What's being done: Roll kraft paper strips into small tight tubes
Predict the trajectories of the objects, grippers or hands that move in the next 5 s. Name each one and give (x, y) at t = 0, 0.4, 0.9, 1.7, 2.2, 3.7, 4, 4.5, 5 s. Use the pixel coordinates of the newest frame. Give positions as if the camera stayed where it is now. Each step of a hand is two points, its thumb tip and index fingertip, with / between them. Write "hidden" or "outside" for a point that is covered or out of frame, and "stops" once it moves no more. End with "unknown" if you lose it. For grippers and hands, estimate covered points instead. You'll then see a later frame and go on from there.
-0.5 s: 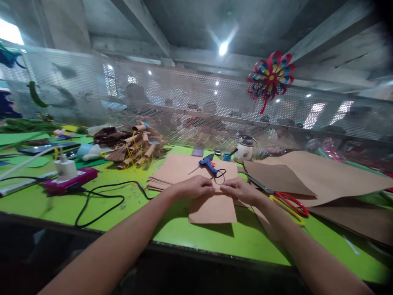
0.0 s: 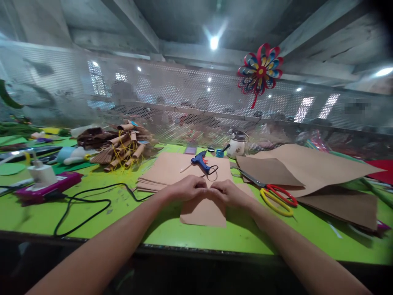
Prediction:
tan kraft paper sheet with folded edge: (204, 207) (211, 203) (211, 202) (211, 202) (210, 203) (220, 216) (214, 192) (208, 216) (206, 219)
left hand: (210, 191)/(206, 195) (207, 183)/(197, 192) (204, 184)/(196, 191) (205, 185)/(196, 191) (206, 182)/(198, 190) (212, 191)/(213, 195) (214, 190)/(219, 191) (208, 197)/(206, 200) (201, 203)/(201, 204)
right hand: (211, 191)/(214, 198) (215, 185)/(225, 193) (216, 185)/(225, 192) (217, 189)/(218, 193) (216, 186)/(218, 192) (228, 202)/(218, 194) (227, 184)/(221, 186) (210, 200)/(210, 205) (207, 203)/(205, 204)

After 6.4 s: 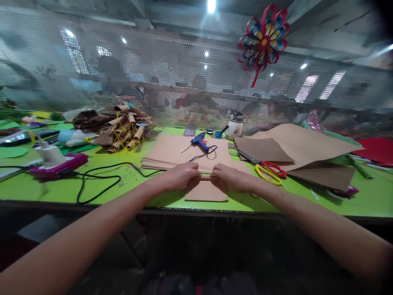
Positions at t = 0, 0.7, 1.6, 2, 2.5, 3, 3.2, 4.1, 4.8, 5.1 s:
tan kraft paper sheet with folded edge: (206, 188) (205, 189) (210, 192) (208, 185) (207, 183) (210, 180) (208, 180) (209, 173) (205, 172) (206, 171)
left hand: (193, 179)/(197, 185) (196, 184)/(202, 182) (217, 176)/(208, 183) (213, 172)/(208, 177) (209, 170)/(204, 175) (205, 170)/(196, 175) (203, 171)/(196, 176) (201, 158)/(195, 166) (201, 156)/(195, 160) (200, 154)/(192, 160)
right hand: (218, 182)/(213, 183) (219, 185)/(213, 183) (226, 183)/(217, 174) (218, 169)/(210, 165) (212, 170)/(214, 175) (215, 168)/(221, 173) (216, 168)/(222, 174) (216, 165)/(216, 169) (215, 164)/(219, 170) (217, 162)/(221, 168)

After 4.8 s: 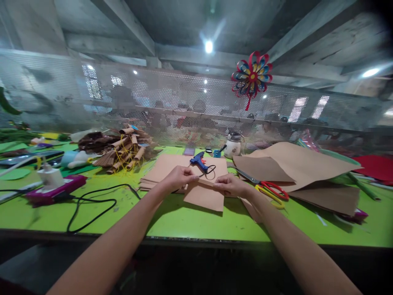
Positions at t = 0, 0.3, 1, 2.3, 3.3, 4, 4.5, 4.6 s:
tan kraft paper sheet with folded edge: (205, 194) (206, 194) (205, 184) (205, 210) (204, 205) (206, 208) stops
left hand: (201, 178)/(195, 182) (200, 176)/(192, 182) (199, 173)/(202, 176) (204, 197)/(204, 199) (202, 194)/(202, 197) (203, 198)/(204, 198) stops
right hand: (215, 186)/(219, 193) (217, 184)/(221, 190) (230, 190)/(213, 169) (207, 199)/(206, 202) (207, 195)/(204, 196) (208, 197)/(206, 199) (208, 199)/(207, 198) (210, 199)/(209, 199)

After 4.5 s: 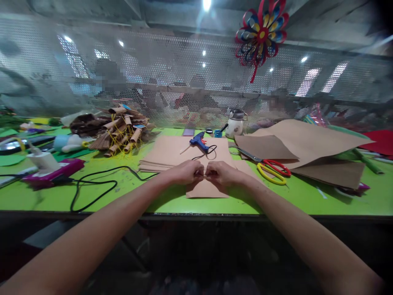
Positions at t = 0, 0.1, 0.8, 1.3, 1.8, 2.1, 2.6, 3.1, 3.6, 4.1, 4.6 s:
tan kraft paper sheet with folded edge: (206, 186) (207, 186) (207, 184) (208, 186) (207, 186) (205, 184) (202, 181) (205, 180) (211, 182) (211, 179) (207, 178)
left hand: (203, 177)/(202, 178) (202, 177)/(201, 178) (201, 178)/(200, 180) (195, 181)/(196, 185) unknown
right hand: (208, 177)/(207, 177) (210, 178)/(209, 178) (219, 178)/(219, 180) (226, 182)/(221, 183) (222, 183)/(219, 184) (223, 177)/(217, 176) (218, 171)/(212, 171) (219, 173)/(215, 165) (220, 169)/(220, 176) (220, 167)/(222, 173) (211, 170)/(216, 174)

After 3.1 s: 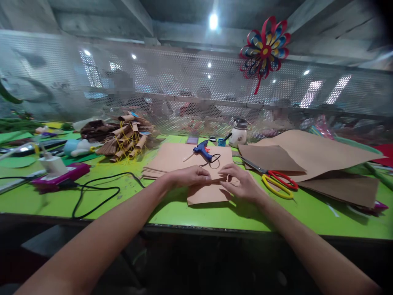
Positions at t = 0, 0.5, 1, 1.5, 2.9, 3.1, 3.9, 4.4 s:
tan kraft paper sheet with folded edge: (209, 191) (215, 193) (215, 190) (211, 189) (220, 173) (223, 174) (216, 178) (214, 191)
left hand: (214, 181)/(206, 187) (218, 182)/(215, 187) (212, 182)/(210, 186) (211, 180)/(208, 183) (205, 165)/(196, 173) (205, 168)/(198, 175) (215, 180)/(219, 186) (210, 179)/(206, 184)
right hand: (223, 183)/(219, 176) (224, 180)/(224, 186) (225, 178)/(226, 184) (216, 180)/(220, 184) (236, 151)/(232, 159) (231, 163)/(222, 158) (224, 172)/(219, 175) (213, 183)/(220, 188)

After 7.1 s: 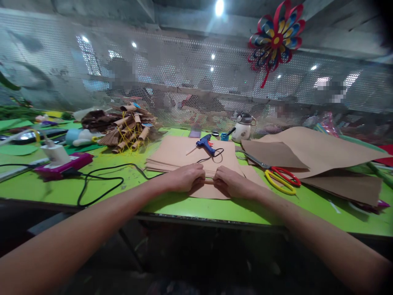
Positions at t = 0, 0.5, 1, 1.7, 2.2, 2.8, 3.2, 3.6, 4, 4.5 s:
tan kraft paper sheet with folded edge: (209, 188) (208, 188) (210, 190) (208, 190) (210, 184) (213, 185) (214, 184) (220, 183) (219, 184) (220, 186)
left hand: (202, 182)/(201, 185) (202, 185)/(201, 189) (199, 188)/(206, 187) (213, 180)/(210, 186) (213, 174)/(210, 179) (220, 175)/(214, 182) (217, 176)/(213, 182) (219, 180)/(214, 180) (217, 177)/(212, 184) (215, 180)/(211, 185)
right hand: (219, 183)/(217, 185) (224, 188)/(221, 189) (224, 189)/(218, 189) (228, 185)/(218, 176) (232, 180)/(221, 172) (232, 176)/(225, 170) (232, 178)/(225, 165) (226, 177)/(223, 180) (230, 177)/(227, 180) (228, 180)/(223, 181)

